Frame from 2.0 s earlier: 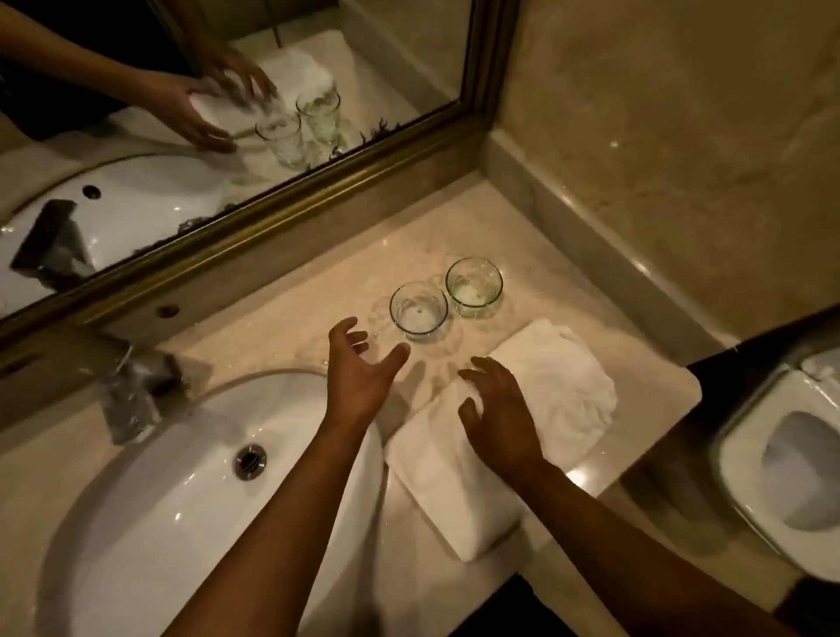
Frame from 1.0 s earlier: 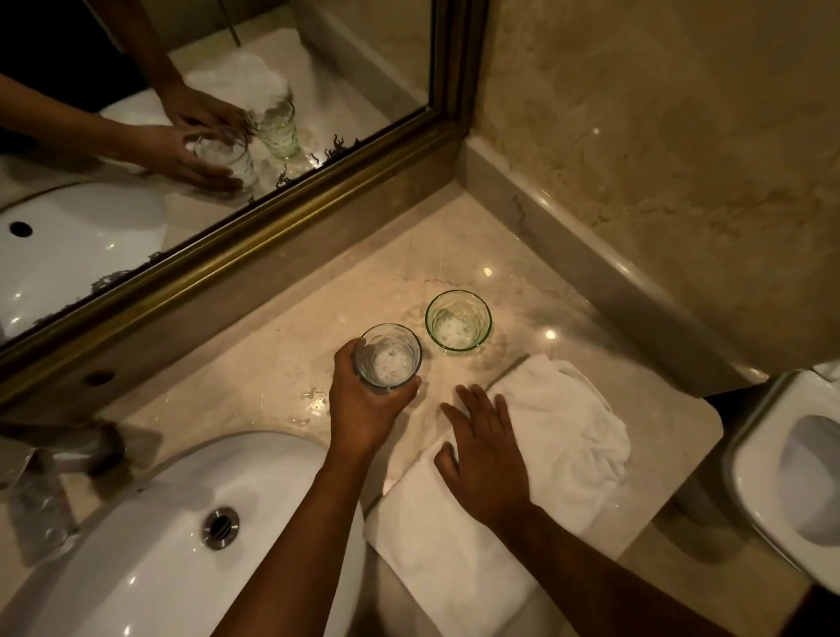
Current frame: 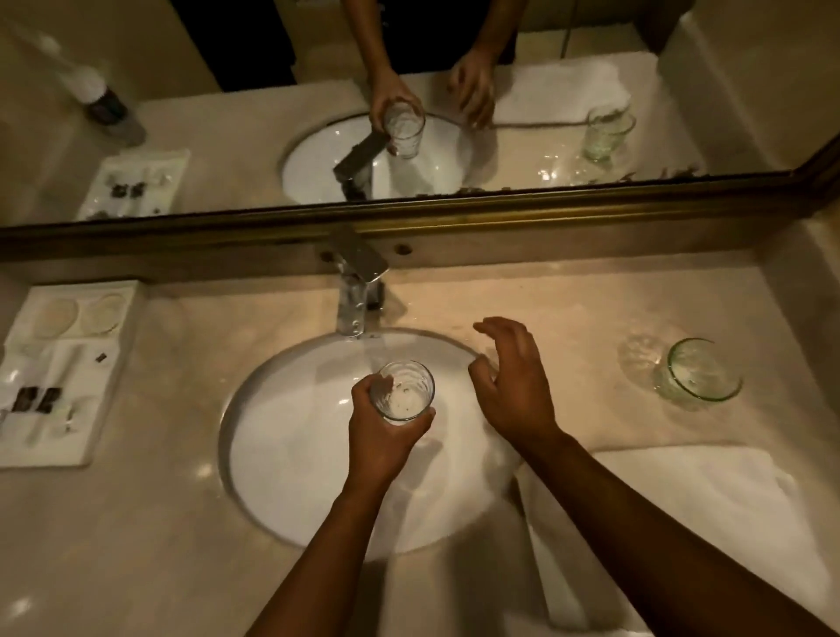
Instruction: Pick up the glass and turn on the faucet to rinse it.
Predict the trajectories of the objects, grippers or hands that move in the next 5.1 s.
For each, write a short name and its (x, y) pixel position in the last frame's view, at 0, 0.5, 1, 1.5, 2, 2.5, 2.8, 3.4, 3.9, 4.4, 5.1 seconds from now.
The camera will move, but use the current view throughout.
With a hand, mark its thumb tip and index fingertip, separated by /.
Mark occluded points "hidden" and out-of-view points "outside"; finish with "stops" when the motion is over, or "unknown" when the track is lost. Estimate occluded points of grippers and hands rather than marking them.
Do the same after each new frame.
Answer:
clear blue-rimmed glass: (402, 393) (330, 364) (332, 350) (336, 350) (339, 353) (341, 359) (346, 364) (361, 365) stops
chrome faucet lever handle: (357, 253) (353, 251) (348, 249) (348, 246) (348, 244) (344, 241) (352, 247) stops
left hand: (435, 413)/(383, 377) (362, 383)/(319, 351) (363, 374)/(324, 336) (369, 374)/(328, 335) (369, 378)/(330, 339) (371, 382)/(335, 345) (372, 388)/(342, 349) (374, 396)/(365, 345) (347, 356)/(373, 358) (363, 350)/(375, 368) (366, 353)/(375, 372)
right hand: (481, 359)/(478, 328) (345, 268)/(354, 227) (334, 258)/(354, 218) (333, 250)/(352, 217) (333, 252)/(347, 233) (334, 241)/(351, 232) (392, 387)/(366, 364) (371, 391)/(363, 385) (339, 389)/(345, 388) (345, 390)/(348, 383) (351, 391)/(353, 383)

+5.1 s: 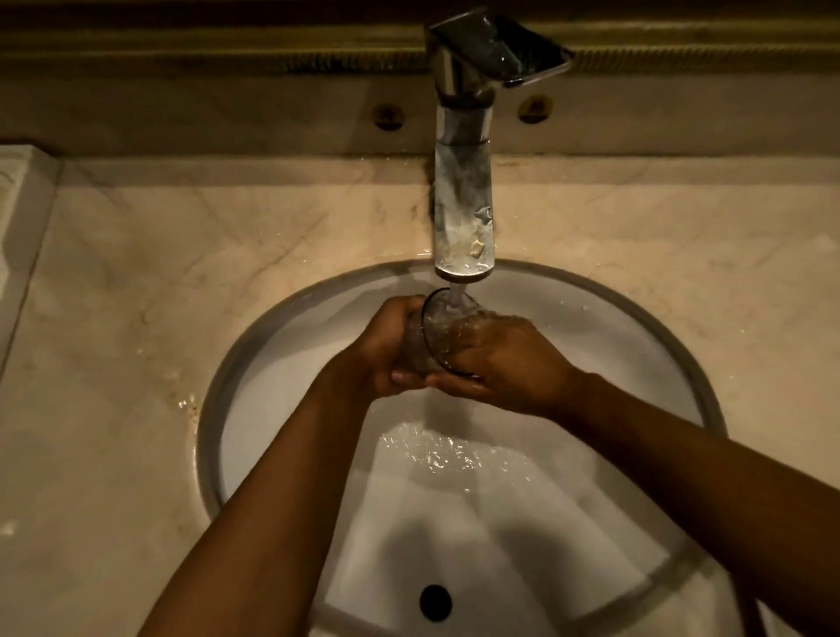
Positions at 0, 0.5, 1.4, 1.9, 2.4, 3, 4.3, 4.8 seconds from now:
clear blue-rimmed glass: (444, 332) (435, 329) (459, 325) (436, 322) (437, 314) (446, 321) stops
left hand: (440, 299)/(455, 332) (420, 299)/(440, 301) (446, 295)/(452, 295) (437, 289)/(445, 323) (417, 297)/(433, 298) (415, 288)/(454, 311) (425, 303)/(442, 309) (427, 294)/(468, 301)
right hand: (428, 368)/(422, 350) (432, 298)/(420, 329) (470, 283)/(445, 319) (416, 355)/(406, 320) (416, 306)/(411, 320) (422, 331)/(412, 334) (421, 297)/(425, 340) (471, 323)/(464, 310)

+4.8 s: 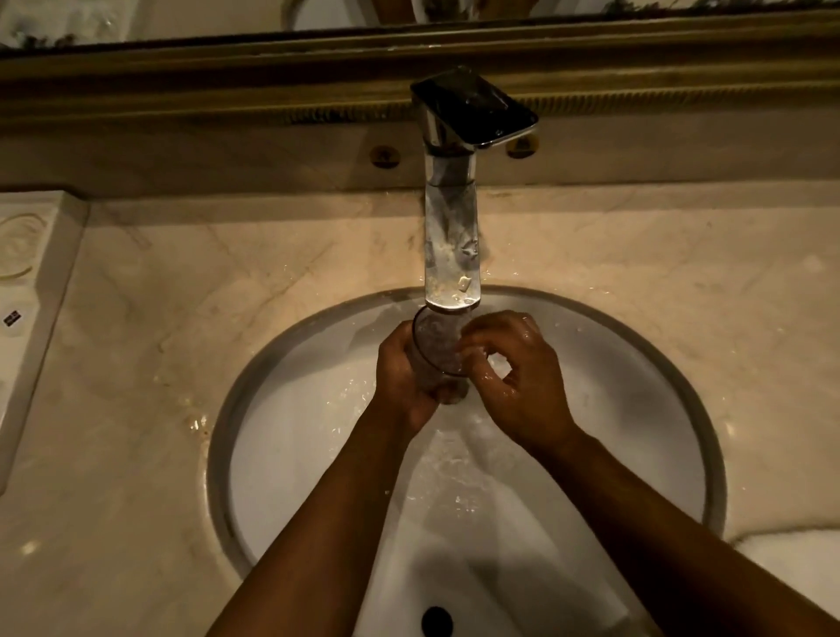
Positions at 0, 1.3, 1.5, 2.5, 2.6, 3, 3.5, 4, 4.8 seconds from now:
clear blue-rimmed glass: (442, 344) (464, 385) (454, 385) (447, 352) (445, 358) (452, 357) (452, 369) (439, 375) (440, 367)
left hand: (424, 319)/(464, 325) (451, 381)/(477, 350) (433, 381)/(456, 352) (435, 361)/(452, 366) (412, 363)/(431, 362) (433, 340)/(454, 334) (430, 314)/(444, 349) (416, 312)/(431, 349) (420, 318)/(430, 351)
right hand: (466, 348)/(458, 335) (476, 371)/(476, 374) (465, 372)/(459, 372) (479, 309)/(462, 304) (476, 311)/(459, 307) (478, 317)/(458, 313) (441, 309)/(419, 339) (439, 324)/(427, 326) (452, 326)/(439, 311)

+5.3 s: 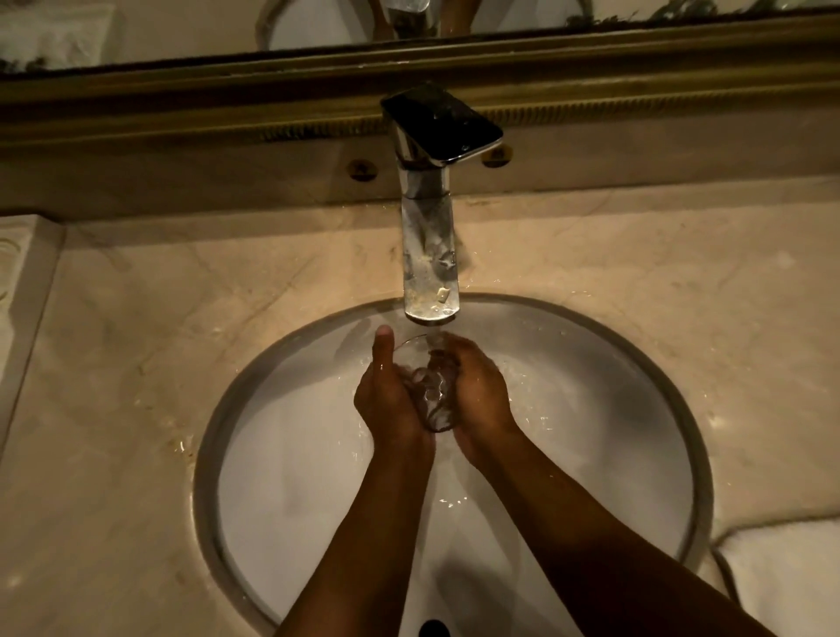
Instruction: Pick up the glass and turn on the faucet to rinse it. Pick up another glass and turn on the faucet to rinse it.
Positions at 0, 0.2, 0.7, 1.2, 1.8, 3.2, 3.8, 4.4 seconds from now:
clear blue-rimmed glass: (429, 380) (418, 371) (435, 364) (443, 388) (485, 418) (809, 343) (802, 340) (802, 340)
green-tinted glass: hidden hidden hidden hidden outside outside outside (572, 369)
left hand: (399, 330)/(419, 346) (396, 327)/(415, 340) (407, 338)/(433, 348) (421, 337)/(438, 362) (478, 409)/(493, 410) outside outside (510, 391)/(512, 365)
right hand: (442, 334)/(425, 335) (426, 341)/(420, 325) (448, 332)/(437, 325) (443, 356)/(443, 351) (493, 425)/(507, 389) outside outside (515, 384)/(582, 312)

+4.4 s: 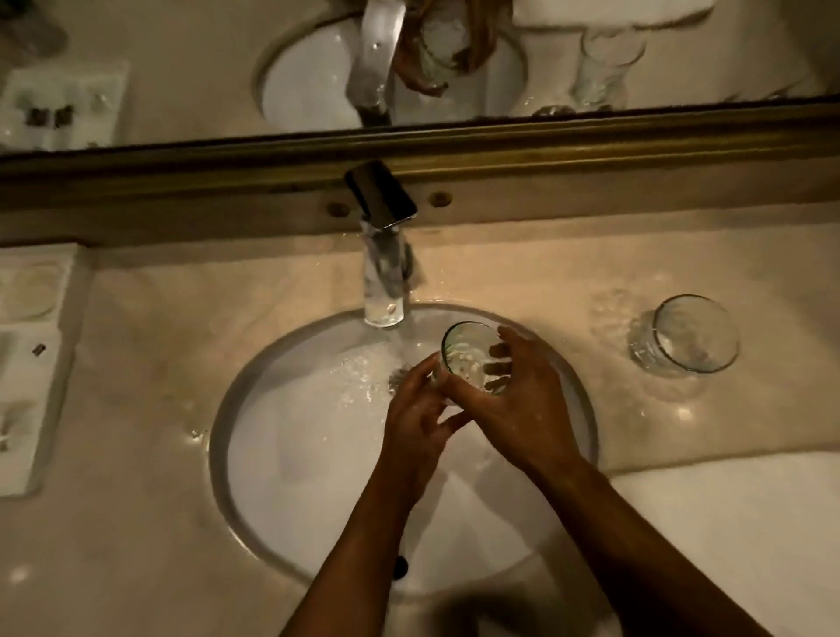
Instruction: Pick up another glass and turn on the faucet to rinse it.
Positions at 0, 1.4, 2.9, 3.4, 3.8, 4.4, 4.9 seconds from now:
green-tinted glass: (472, 359) (396, 359) (398, 363) (397, 358) (384, 363) (390, 361) (387, 353)
left hand: (445, 376)/(451, 358) (395, 350)/(400, 344) (398, 333)/(403, 340) (384, 335)/(396, 347) (388, 348)/(398, 373) (389, 344)/(400, 367) (372, 344)/(391, 349)
right hand: (439, 369)/(496, 318) (368, 388)/(366, 387) (401, 340)/(390, 360) (389, 346)/(376, 369) (370, 394)/(375, 387) (372, 385)/(376, 385) (369, 352)/(378, 375)

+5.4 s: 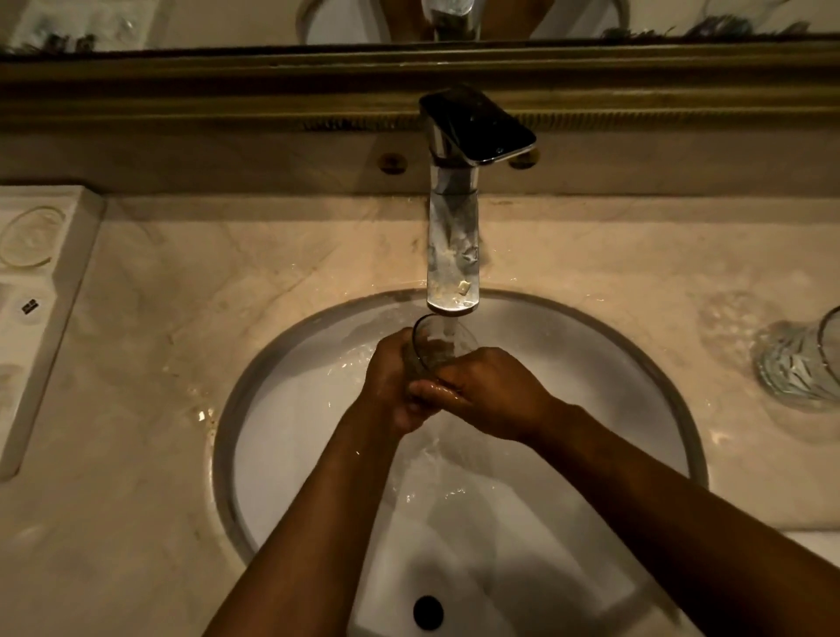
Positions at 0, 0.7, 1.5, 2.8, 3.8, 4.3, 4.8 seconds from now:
green-tinted glass: (441, 347) (449, 365) (447, 360) (427, 353) (440, 417) (447, 453) (474, 458)
left hand: (428, 329)/(446, 352) (453, 341)/(454, 326) (442, 335)/(450, 333) (418, 338)/(446, 344) (404, 360)/(464, 384) (421, 411)/(477, 439) (433, 412)/(450, 454)
right hand: (416, 380)/(413, 386) (465, 308)/(459, 355) (462, 320)/(447, 358) (424, 399)/(416, 373) (423, 390)/(441, 407) (430, 434)/(437, 457) (471, 441)/(461, 476)

